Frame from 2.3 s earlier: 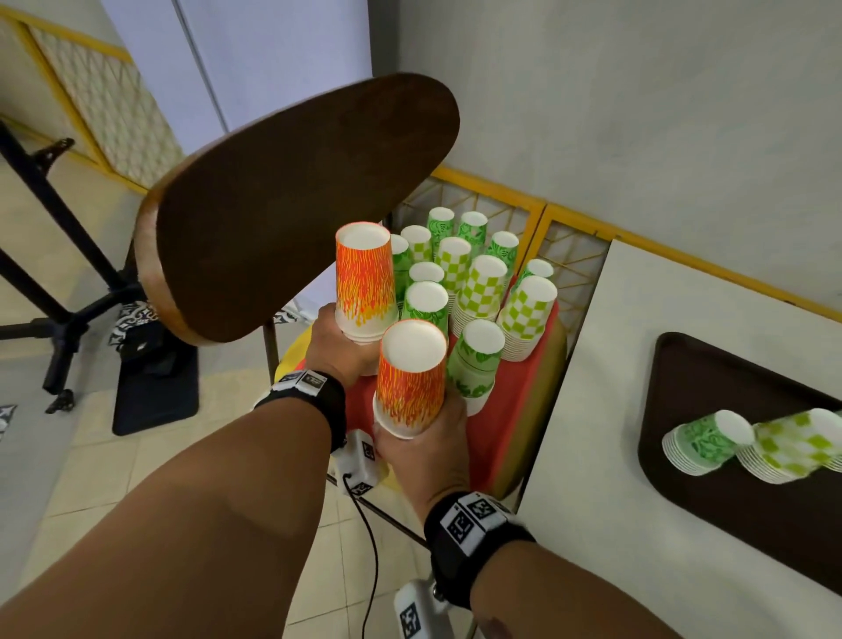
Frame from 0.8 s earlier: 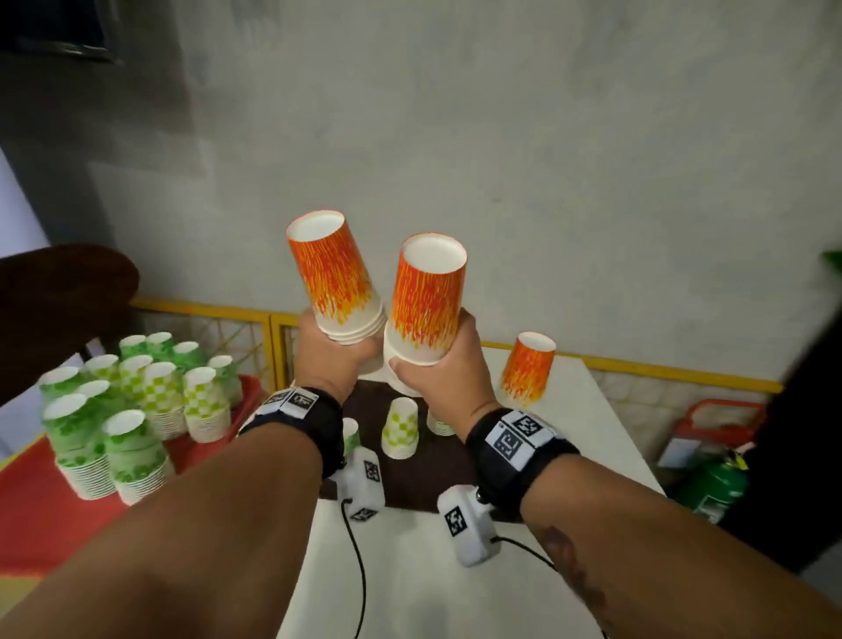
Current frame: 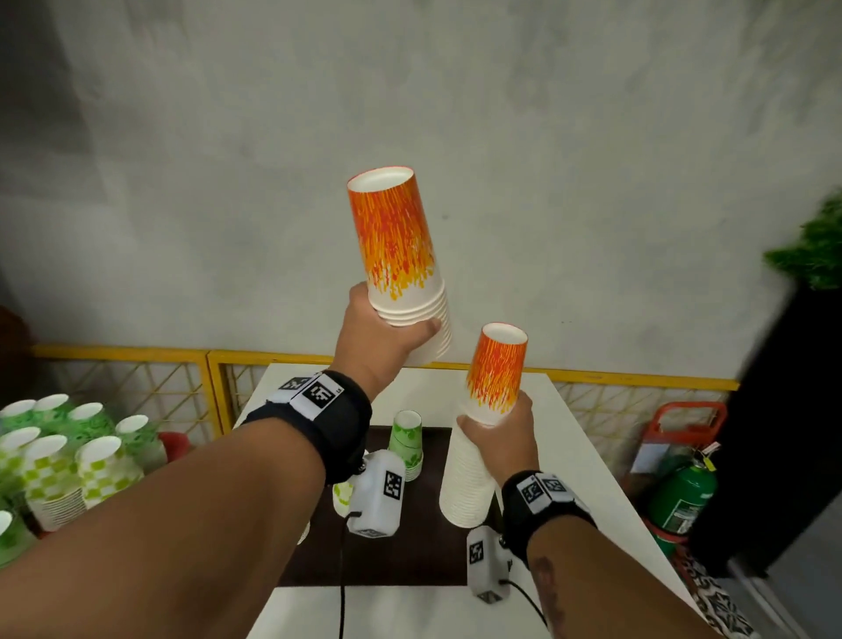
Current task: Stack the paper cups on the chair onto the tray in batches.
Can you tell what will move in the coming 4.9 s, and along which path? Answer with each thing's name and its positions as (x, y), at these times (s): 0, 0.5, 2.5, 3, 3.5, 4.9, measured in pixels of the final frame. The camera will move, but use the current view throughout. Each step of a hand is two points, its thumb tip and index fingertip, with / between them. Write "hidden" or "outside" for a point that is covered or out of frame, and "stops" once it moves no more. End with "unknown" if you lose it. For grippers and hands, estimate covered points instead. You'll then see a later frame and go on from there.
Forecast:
orange flame cup stack: (400, 261) hidden hidden hidden hidden (516, 321)
green leaf cup stack: (9, 538) (9, 538) (9, 538) hidden hidden (100, 466)
green leaf cup stack: outside outside outside outside outside (3, 445)

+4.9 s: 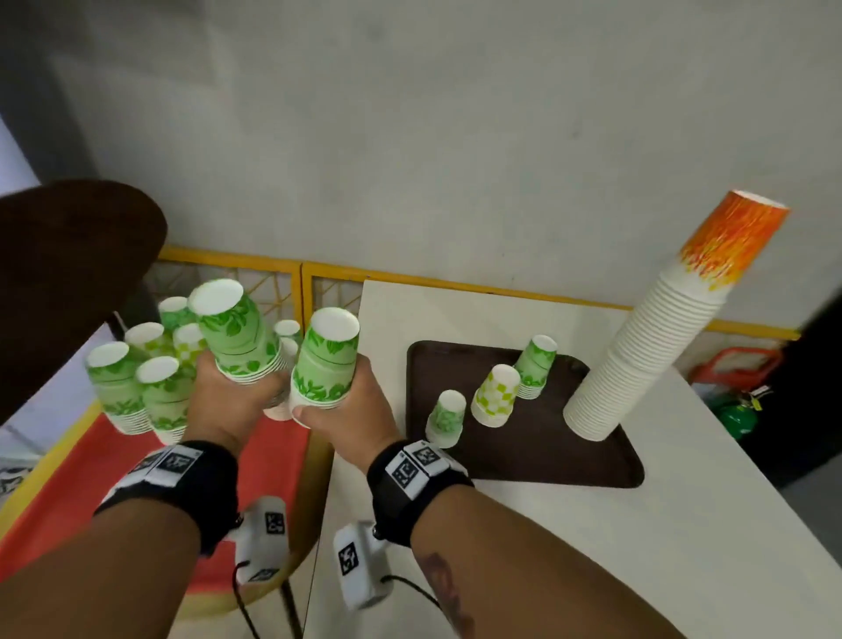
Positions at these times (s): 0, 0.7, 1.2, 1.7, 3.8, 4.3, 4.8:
green leaf cup stack: (325, 361) (563, 302) (535, 347) (535, 351) hidden hidden hidden
green leaf cup stack: (237, 335) (487, 278) (511, 274) hidden (560, 319) stops
left hand: (292, 373)/(247, 349) (529, 311)/(481, 281) (550, 308)/(504, 276) unknown
right hand: (294, 411)/(328, 360) (541, 329)/(567, 305) (518, 373)/(543, 355) unknown

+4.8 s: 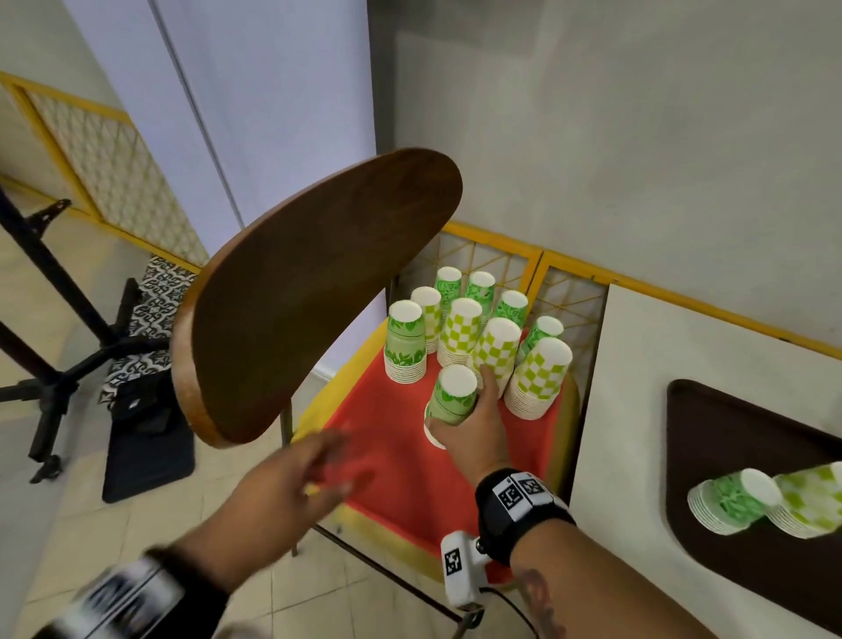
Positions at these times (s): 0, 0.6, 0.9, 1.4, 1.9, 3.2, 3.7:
green leaf cup stack: hidden (463, 406) (468, 411) (514, 395) outside outside hidden
green leaf cup stack: (405, 341) (405, 333) (405, 346) (434, 313) (736, 299) hidden hidden

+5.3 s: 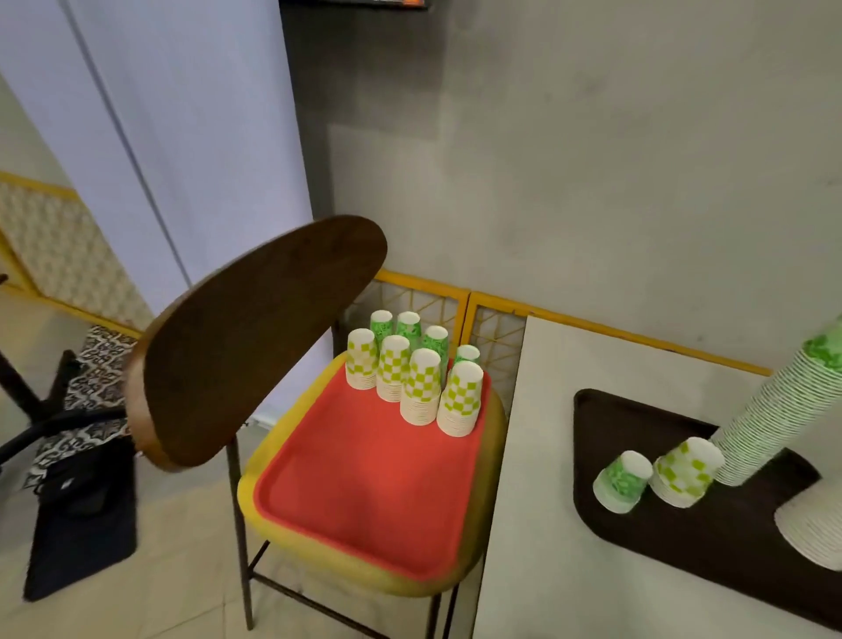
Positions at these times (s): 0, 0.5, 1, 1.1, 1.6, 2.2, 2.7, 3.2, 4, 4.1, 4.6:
green checkered cup stack: (460, 398) hidden hidden hidden (454, 406) (448, 423) (466, 391) (611, 357) (686, 452) stops
green checkered cup stack: (421, 386) (421, 386) (421, 386) (421, 386) (420, 379) (415, 393) (406, 385) (514, 353) (674, 389) (676, 388) hidden

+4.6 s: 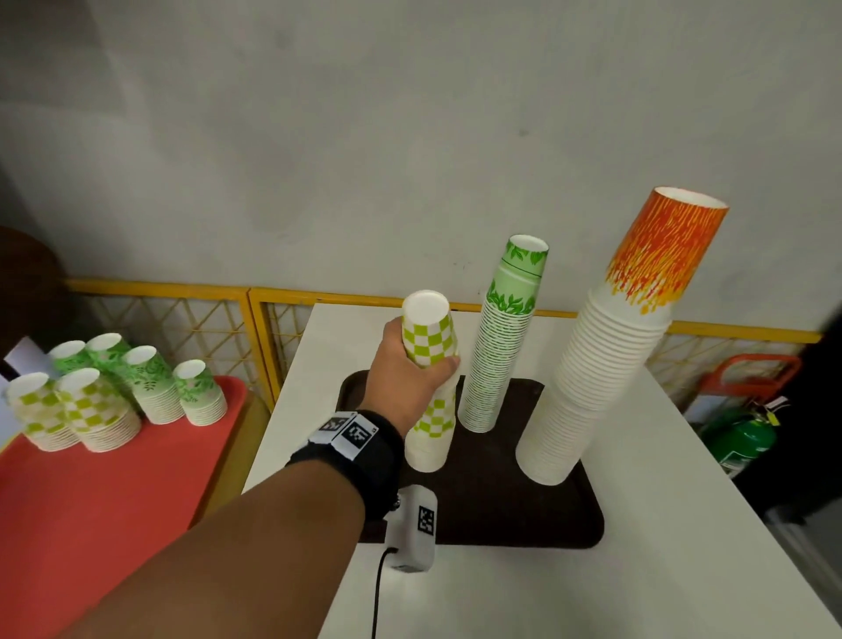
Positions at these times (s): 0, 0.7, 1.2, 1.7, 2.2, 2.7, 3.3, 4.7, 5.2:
green checkered cup stack: (97, 410) (97, 410) (97, 410) (97, 410) hidden hidden (105, 454) (445, 285) (448, 350)
green checkered cup stack: (41, 411) (41, 411) (41, 411) (41, 411) (41, 411) (41, 411) (44, 404) (354, 291) (393, 273)

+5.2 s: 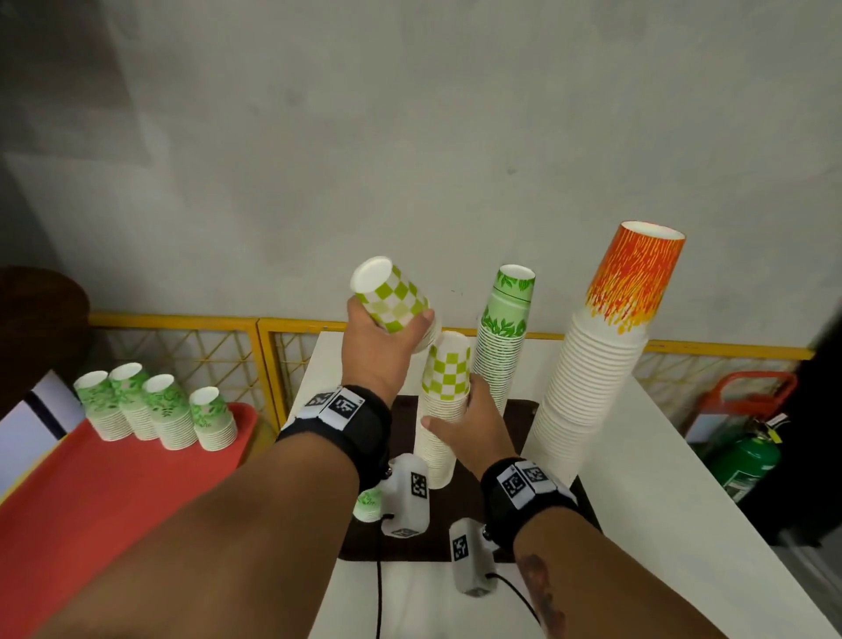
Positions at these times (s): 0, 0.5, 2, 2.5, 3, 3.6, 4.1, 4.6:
green checkered cup stack: (393, 302) hidden (464, 351) stops
small green patterned cup stack: (212, 418) (212, 418) (212, 418) hidden hidden (201, 437) (293, 402) (365, 445)
small green patterned cup stack: (170, 411) (170, 411) (170, 411) (170, 411) (170, 411) (182, 425) (176, 440) (240, 405)

